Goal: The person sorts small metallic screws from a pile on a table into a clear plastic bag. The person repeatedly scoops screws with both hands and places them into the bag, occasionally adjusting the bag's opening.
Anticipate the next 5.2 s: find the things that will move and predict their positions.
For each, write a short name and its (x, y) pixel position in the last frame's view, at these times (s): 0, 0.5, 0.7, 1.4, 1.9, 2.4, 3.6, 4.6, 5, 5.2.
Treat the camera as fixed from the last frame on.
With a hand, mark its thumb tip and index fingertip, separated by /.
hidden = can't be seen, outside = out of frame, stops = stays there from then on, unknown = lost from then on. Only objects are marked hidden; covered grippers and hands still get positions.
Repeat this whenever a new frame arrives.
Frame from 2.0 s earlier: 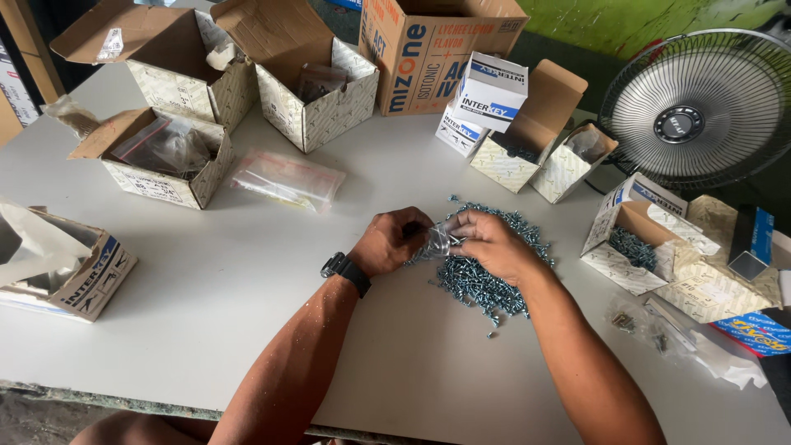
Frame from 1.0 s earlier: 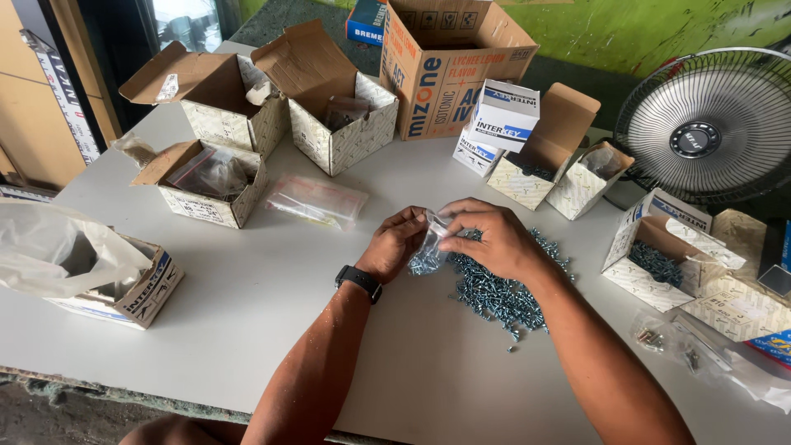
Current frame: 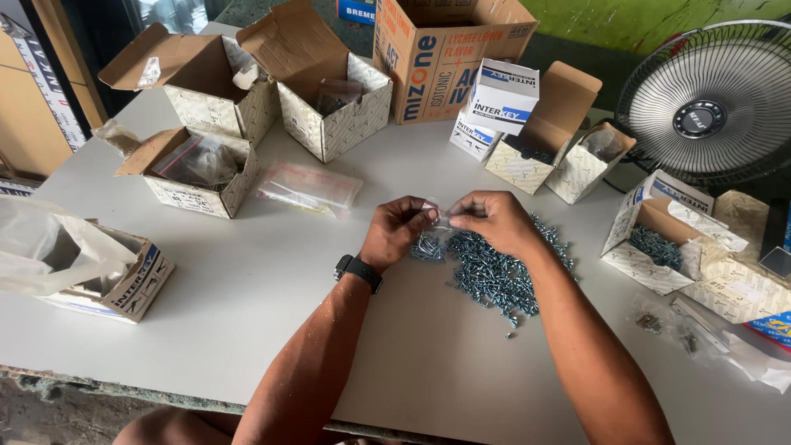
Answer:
clear plastic bag filled with screws: (431, 237) (446, 216) (447, 212) (434, 229) (441, 230) (438, 192) (444, 8) hidden hidden hidden
pile of small bluish metal screws: (504, 269) (504, 269) (504, 269) (504, 269) (504, 269) (504, 269) (504, 269) (506, 265) (516, 254) (522, 254)
left hand: (442, 214)/(441, 209) (427, 202)/(429, 204) (427, 207)/(424, 206) (421, 215)/(418, 202) (438, 232)/(430, 221) (437, 192)/(430, 181) outside (456, 236)/(442, 211) (533, 273)/(496, 224) (536, 274)/(505, 225)
right hand: (451, 223)/(451, 212) (441, 234)/(447, 194) (440, 219)/(443, 200) (442, 216)/(437, 207) (432, 250)/(434, 221) (441, 201)/(445, 189) (459, 7)/(462, 0) (529, 285)/(562, 231) (512, 260)/(537, 223) (511, 256)/(533, 221)

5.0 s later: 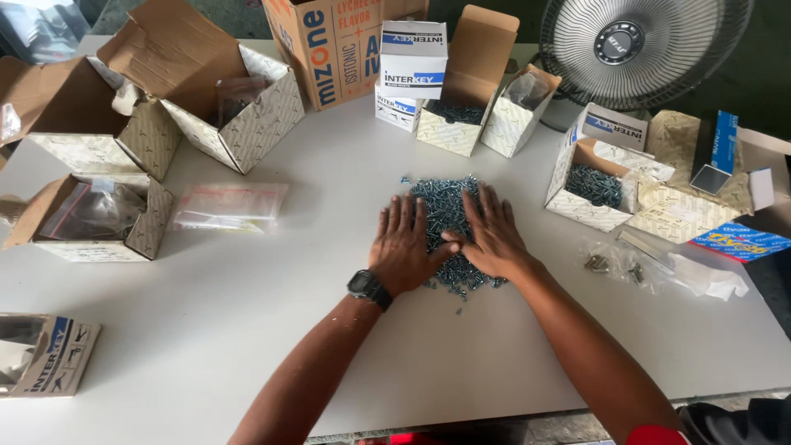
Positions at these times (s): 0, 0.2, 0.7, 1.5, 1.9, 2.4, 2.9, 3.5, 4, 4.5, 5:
small clear zip bag: hidden hidden hidden hidden hidden (264, 200) (287, 205) (353, 214) (358, 207) (379, 233) (378, 231)
left hand: (460, 247)/(421, 202) (464, 248)/(430, 202) (326, 196)/(316, 168) (250, 210)/(249, 192) (250, 209)/(252, 193) (254, 213)/(251, 194) (260, 199)/(256, 195) (346, 219)/(316, 180) (339, 204)/(339, 218) (408, 263)/(382, 188) (392, 254)/(380, 193)
right hand: (442, 236)/(464, 191) (440, 232)/(460, 189) (480, 206)/(477, 194) (283, 220)/(275, 205) (266, 218)/(257, 202) (282, 214)/(283, 219) (314, 203)/(309, 202) (358, 192)/(357, 190) (379, 215)/(379, 195) (384, 215)/(391, 183) (399, 241)/(394, 197)

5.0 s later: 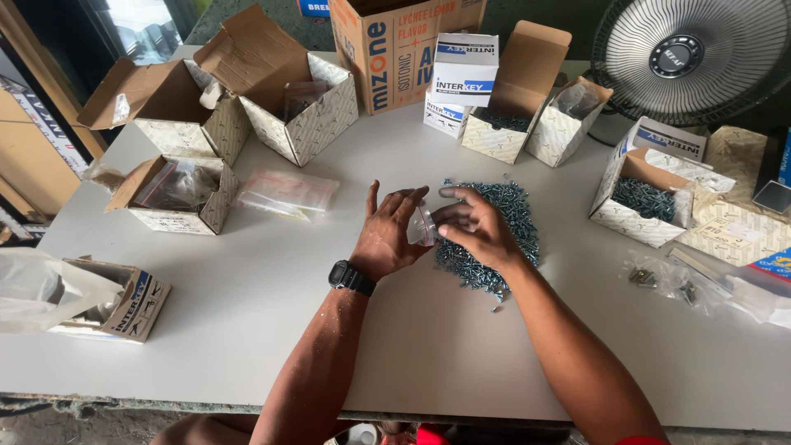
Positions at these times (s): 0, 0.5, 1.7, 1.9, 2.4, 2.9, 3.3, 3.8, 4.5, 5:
small clear zip bag: (421, 224) (425, 226) (411, 218) (401, 216) (407, 227) stops
left hand: (433, 248)/(426, 188) (429, 245)/(430, 191) (422, 238)/(415, 190) (415, 234)/(402, 187) (435, 246)/(409, 199) (435, 248)/(412, 200) stops
right hand: (441, 235)/(439, 193) (427, 238)/(432, 198) (466, 211)/(483, 157) (489, 249)/(512, 184) (482, 264)/(499, 202) (462, 271)/(474, 210) (482, 258)/(497, 203) (455, 290)/(459, 222) (472, 257)/(480, 209) (525, 216)/(525, 189)

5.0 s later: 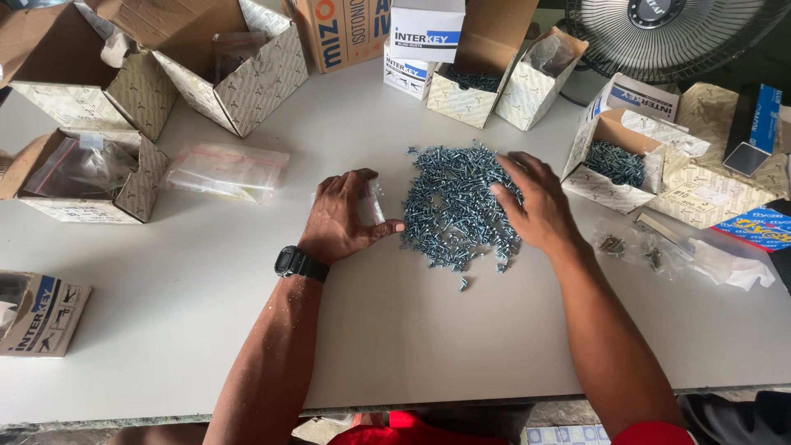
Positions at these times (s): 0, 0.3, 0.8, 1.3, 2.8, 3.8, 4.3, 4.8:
small clear zip bag: (371, 204) (372, 203) (374, 208) (378, 205) (376, 206) (381, 209) stops
left hand: (404, 227)/(375, 176) (404, 227)/(376, 177) (404, 230)/(378, 179) (405, 230)/(379, 179) (409, 229)/(381, 177) (410, 234)/(385, 181) (411, 235)/(384, 181) (415, 238)/(392, 179)
right hand: (495, 186)/(495, 155) (523, 187)/(523, 176) (544, 219)/(541, 212) (537, 239)/(535, 225) (482, 243)/(480, 239) (483, 239)/(479, 227) (481, 246)/(469, 239) (468, 245)/(463, 238)

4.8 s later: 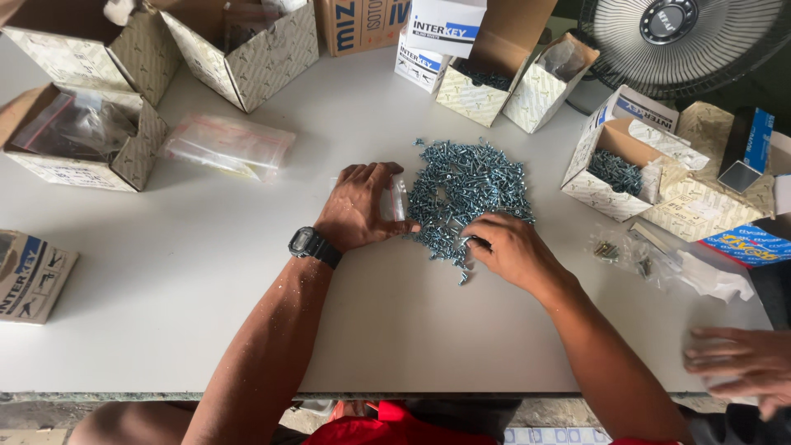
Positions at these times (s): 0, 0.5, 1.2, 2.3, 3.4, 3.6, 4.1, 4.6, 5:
small clear zip bag: (394, 201) (393, 202) (396, 201) (398, 206) (395, 201) (395, 201) (389, 194) (354, 173) (365, 174)
left hand: (420, 231)/(401, 171) (420, 230)/(402, 167) (423, 231)/(404, 172) (421, 231)/(408, 174) (419, 230)/(401, 174) (418, 230)/(399, 172) (417, 220)/(396, 166) (374, 169)/(367, 140) (406, 188)/(372, 141)
right hand: (470, 243)/(465, 236) (479, 181)/(473, 169) (434, 197)/(416, 172) (421, 196)/(409, 156) (463, 184)/(463, 165) (482, 181)/(476, 169) (473, 184)/(464, 173) (473, 187)/(467, 179) (463, 188)/(458, 180)

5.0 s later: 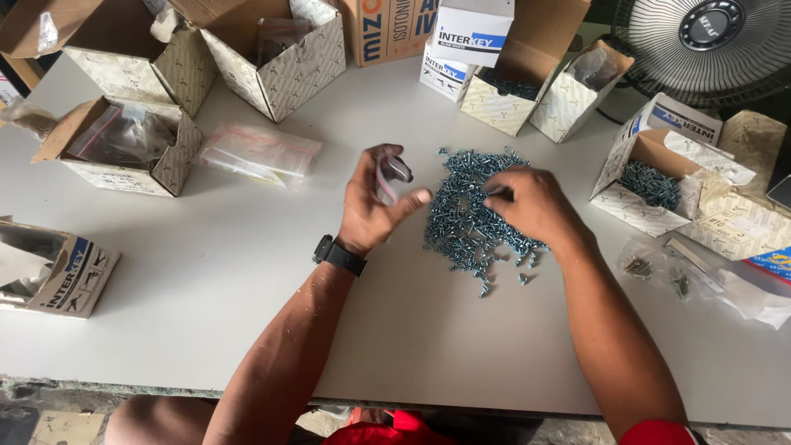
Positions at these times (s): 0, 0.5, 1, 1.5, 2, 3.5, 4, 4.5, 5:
small clear zip bag: (389, 182) (403, 191) (402, 189) (395, 187) (409, 204) (421, 215) stops
left hand: (429, 196)/(397, 149) (437, 211)/(406, 154) (432, 207)/(402, 158) (417, 191)/(396, 144) (434, 234)/(418, 176) (448, 240)/(430, 185) stops
right hand: (488, 197)/(483, 188) (455, 225)/(448, 218) (421, 237)/(424, 227) (435, 239)/(428, 233) (444, 231)/(440, 223) (454, 205)/(439, 181) (452, 210)/(435, 183) stops

